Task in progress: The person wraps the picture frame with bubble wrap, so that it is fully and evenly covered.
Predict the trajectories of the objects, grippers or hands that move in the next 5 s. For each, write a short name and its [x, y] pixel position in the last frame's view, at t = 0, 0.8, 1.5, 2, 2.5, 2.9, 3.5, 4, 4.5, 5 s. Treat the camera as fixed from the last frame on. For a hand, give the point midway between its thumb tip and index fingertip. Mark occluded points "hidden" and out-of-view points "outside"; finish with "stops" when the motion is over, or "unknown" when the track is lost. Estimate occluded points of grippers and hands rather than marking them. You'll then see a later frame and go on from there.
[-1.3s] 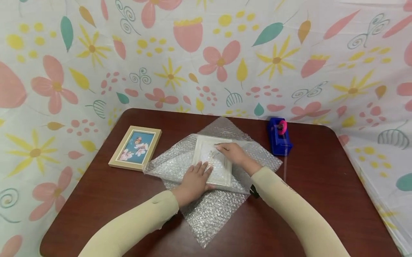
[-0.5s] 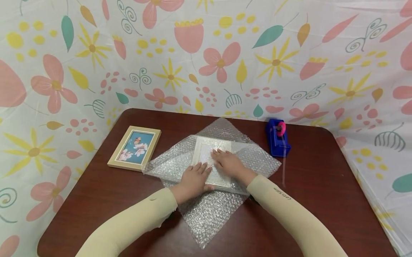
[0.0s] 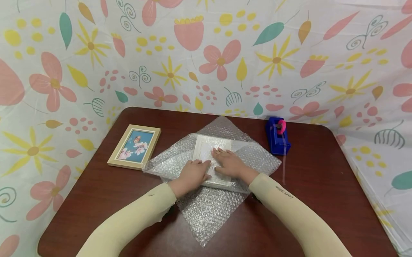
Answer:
bubble wrap sheet: [212, 162] [212, 163] [212, 163] [212, 162] [212, 163] [212, 163] [211, 163] [210, 163] [205, 162] [203, 162]
right hand: [220, 159] [219, 160] [242, 176] [251, 196] [254, 190] [255, 170] [261, 152] [254, 146] [235, 148] [224, 147]

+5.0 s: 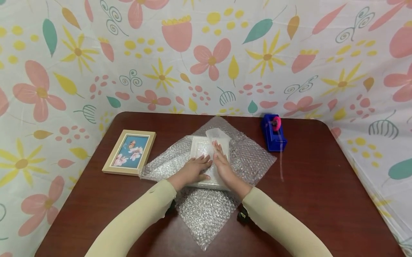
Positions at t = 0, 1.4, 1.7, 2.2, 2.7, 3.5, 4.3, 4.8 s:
left hand: [218, 170] [218, 171] [215, 170] [216, 168] [215, 170] [206, 168] [186, 180] [185, 165]
right hand: [220, 147] [213, 153] [214, 151] [215, 149] [219, 158] [217, 163] [217, 163] unknown

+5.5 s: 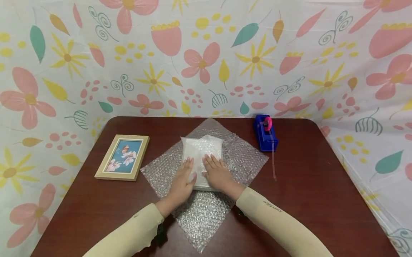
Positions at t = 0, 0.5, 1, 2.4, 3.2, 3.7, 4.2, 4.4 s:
left hand: [200, 166] [206, 173] [208, 174] unknown
right hand: [210, 167] [214, 177] [215, 164] [210, 165] unknown

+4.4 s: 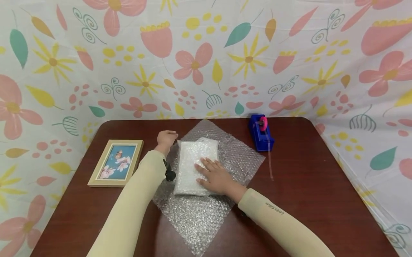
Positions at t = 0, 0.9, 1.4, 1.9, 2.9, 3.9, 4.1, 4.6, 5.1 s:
left hand: [184, 136] [212, 144] [208, 151] [200, 172] [204, 173] unknown

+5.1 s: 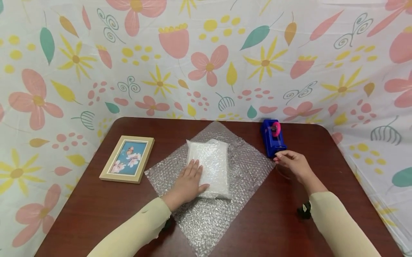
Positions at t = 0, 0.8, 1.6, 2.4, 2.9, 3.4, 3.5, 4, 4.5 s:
strip of clear tape: [281, 170] [226, 164] [200, 161] [199, 160] [200, 159] [202, 159] [202, 160] [202, 161] [206, 163]
right hand: [282, 154] [231, 154] [204, 158] [207, 159] [206, 160] [210, 162] [211, 162] [211, 165] [216, 165]

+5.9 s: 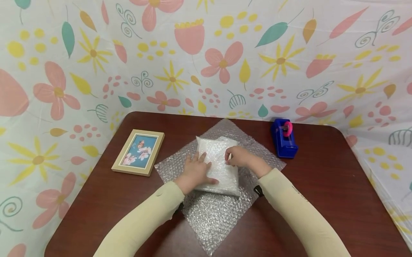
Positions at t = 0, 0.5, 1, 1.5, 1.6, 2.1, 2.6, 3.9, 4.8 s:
right hand: [232, 163] [233, 169] [233, 168] [235, 173] [235, 173] [235, 172] [236, 174] stops

